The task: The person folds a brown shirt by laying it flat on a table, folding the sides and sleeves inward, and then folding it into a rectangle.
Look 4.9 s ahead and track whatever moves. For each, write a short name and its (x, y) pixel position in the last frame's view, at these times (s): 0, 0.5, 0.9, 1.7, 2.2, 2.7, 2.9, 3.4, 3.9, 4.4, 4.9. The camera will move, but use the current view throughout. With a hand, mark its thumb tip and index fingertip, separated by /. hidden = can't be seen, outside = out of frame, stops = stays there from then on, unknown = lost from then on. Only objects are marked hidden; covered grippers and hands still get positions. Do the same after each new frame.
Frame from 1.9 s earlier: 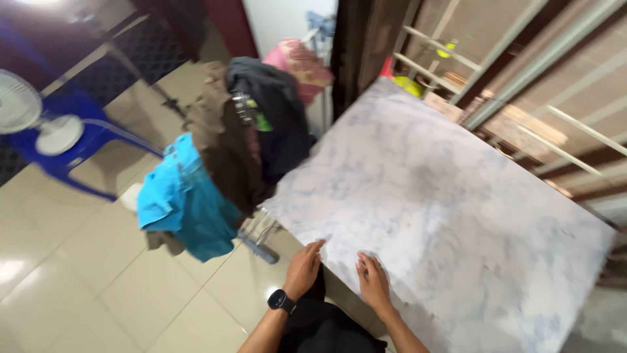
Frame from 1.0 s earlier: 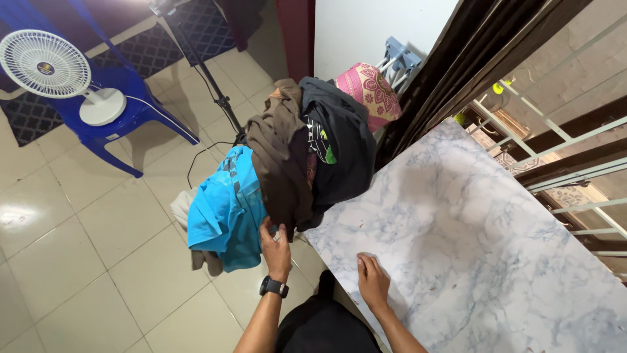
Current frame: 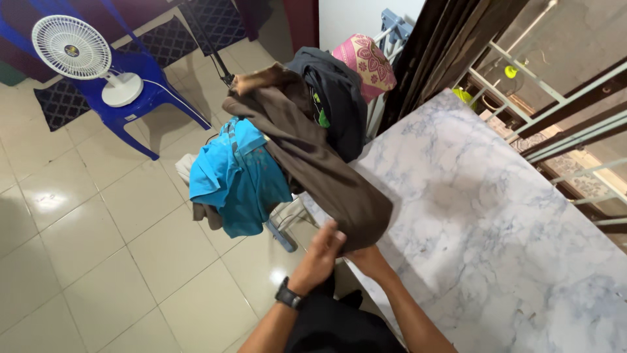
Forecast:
brown T-shirt: (312, 162) (359, 192) (436, 253) (540, 243) (484, 259) (472, 250) (480, 252) (482, 260) (598, 207) (488, 257) (472, 259)
left hand: (342, 237)/(337, 223) (304, 205)/(305, 199) (349, 197)/(349, 198) (437, 175)/(431, 160) (359, 237)/(347, 226) (373, 248)/(379, 235) (376, 245)/(383, 237) (397, 234)/(404, 232) (504, 138)/(514, 111) (380, 263)/(398, 256) (391, 230)/(395, 211)
right hand: (339, 249)/(340, 232) (431, 268)/(431, 255) (522, 319)/(527, 306) outside (543, 352)/(551, 348) (508, 304)/(521, 299) (534, 337)/(549, 330) outside outside outside (496, 323)/(502, 302)

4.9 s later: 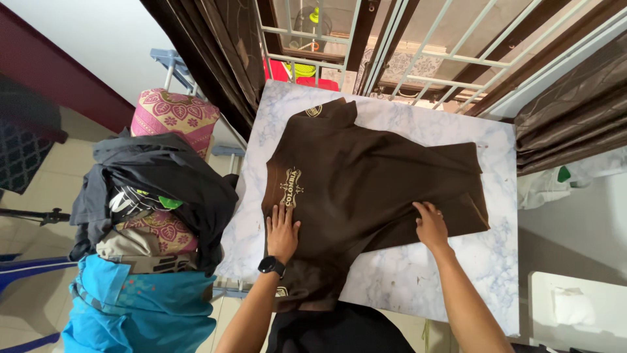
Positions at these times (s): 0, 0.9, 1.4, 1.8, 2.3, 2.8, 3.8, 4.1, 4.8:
brown T-shirt: (370, 191) (368, 207) (366, 212) (365, 217) (359, 219) (359, 219) (359, 217) (358, 213) (360, 204)
left hand: (298, 221)/(289, 204) (289, 221)/(283, 202) (283, 224)/(278, 208) (281, 230)/(277, 213) (294, 222)/(285, 204) (293, 236)/(283, 216) (298, 167)/(297, 156) (321, 133)/(320, 125) (315, 138)/(309, 129)
right hand: (420, 221)/(413, 203) (441, 266)/(449, 267) (476, 275)/(487, 278) (476, 279)/(501, 275) (412, 225)/(426, 213) (425, 237)/(436, 225) (433, 192)/(440, 187) (434, 189)/(441, 185) (417, 167)/(423, 154)

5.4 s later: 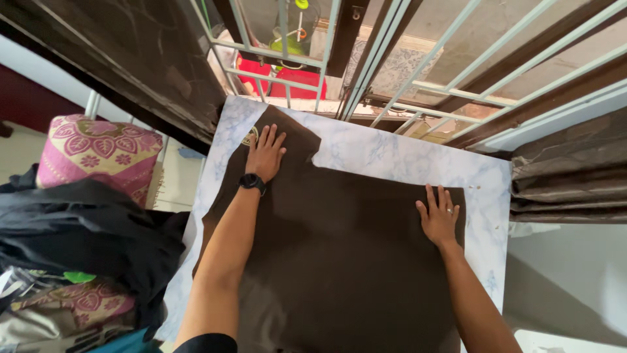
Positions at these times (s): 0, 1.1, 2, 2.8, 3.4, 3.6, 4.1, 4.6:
brown T-shirt: (338, 257) (352, 252) (348, 281) (350, 287) (346, 276) (346, 280) (351, 280) (351, 278)
left hand: (283, 149)/(283, 133) (262, 130)/(266, 118) (237, 305)/(255, 284) (233, 197)/(217, 193) (226, 182)/(216, 180) (227, 191)/(214, 186) (234, 262)/(214, 249) (237, 288)/(232, 284)
right hand: (420, 204)/(429, 186) (463, 188)/(464, 183) (468, 283)/(471, 279) (458, 240)/(477, 232) (464, 228)/(473, 226) (464, 234)/(483, 228) (416, 260)/(432, 247) (325, 277)/(322, 281)

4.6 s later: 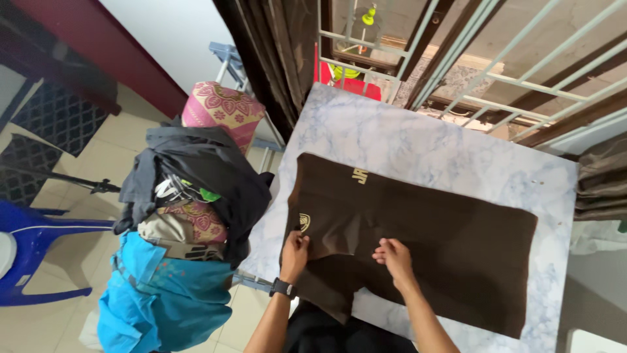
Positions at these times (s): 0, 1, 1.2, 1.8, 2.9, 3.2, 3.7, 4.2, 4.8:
left hand: (307, 237)/(302, 233) (309, 239)/(299, 236) (302, 232)/(293, 225) (338, 184)/(335, 165) (327, 169)/(322, 152) stops
right hand: (383, 240)/(379, 245) (356, 238)/(370, 229) (354, 236)/(369, 228) (436, 215)/(454, 199) (438, 209)/(456, 199) (358, 194)/(364, 175) (383, 191)/(391, 175) (488, 202)/(501, 191) (504, 210)/(517, 200)

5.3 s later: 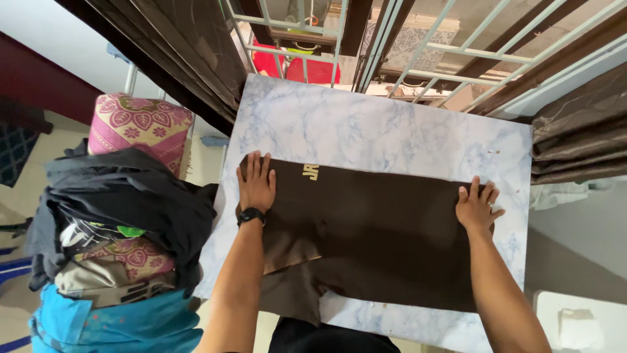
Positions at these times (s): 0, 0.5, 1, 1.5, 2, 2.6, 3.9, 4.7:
left hand: (272, 172)/(266, 154) (253, 232)/(242, 217) (258, 249)/(253, 231) (252, 194)/(247, 189) (261, 192)/(252, 178) (256, 199)/(245, 185) (290, 211)/(283, 189) (306, 212)/(299, 191)
right hand: (463, 188)/(477, 176) (326, 236)/(330, 224) (326, 239)/(314, 223) (320, 198)/(321, 202) (319, 197)/(323, 204) (322, 200)/(329, 195) (350, 232)/(357, 215) (417, 221)/(432, 205)

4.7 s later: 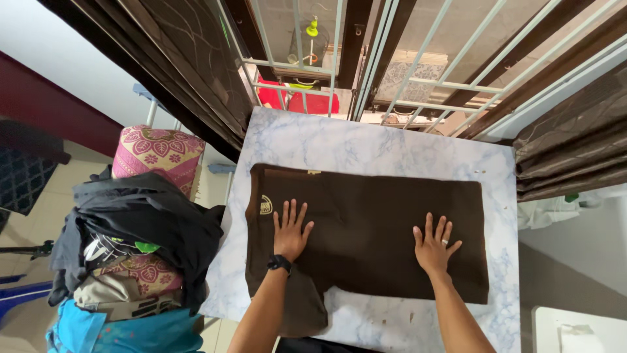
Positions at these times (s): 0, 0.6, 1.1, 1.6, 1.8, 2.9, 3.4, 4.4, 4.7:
brown T-shirt: (367, 235) (367, 235) (367, 235) (367, 235) (367, 235) (365, 231) (360, 253) (359, 217) (362, 218)
left hand: (311, 223)/(304, 203) (307, 243)/(298, 224) (301, 242)/(293, 224) (302, 243)/(295, 224) (301, 245)/(294, 227) (282, 281)/(283, 275) (271, 288)/(272, 282) (283, 186)/(278, 183) (274, 191)/(267, 179)
right hand: (416, 228)/(430, 212) (454, 228)/(453, 216) outside/(549, 333) outside/(563, 352) outside (472, 279)/(482, 284) (479, 296)/(486, 304) (468, 208)/(468, 211) (461, 211)/(468, 211)

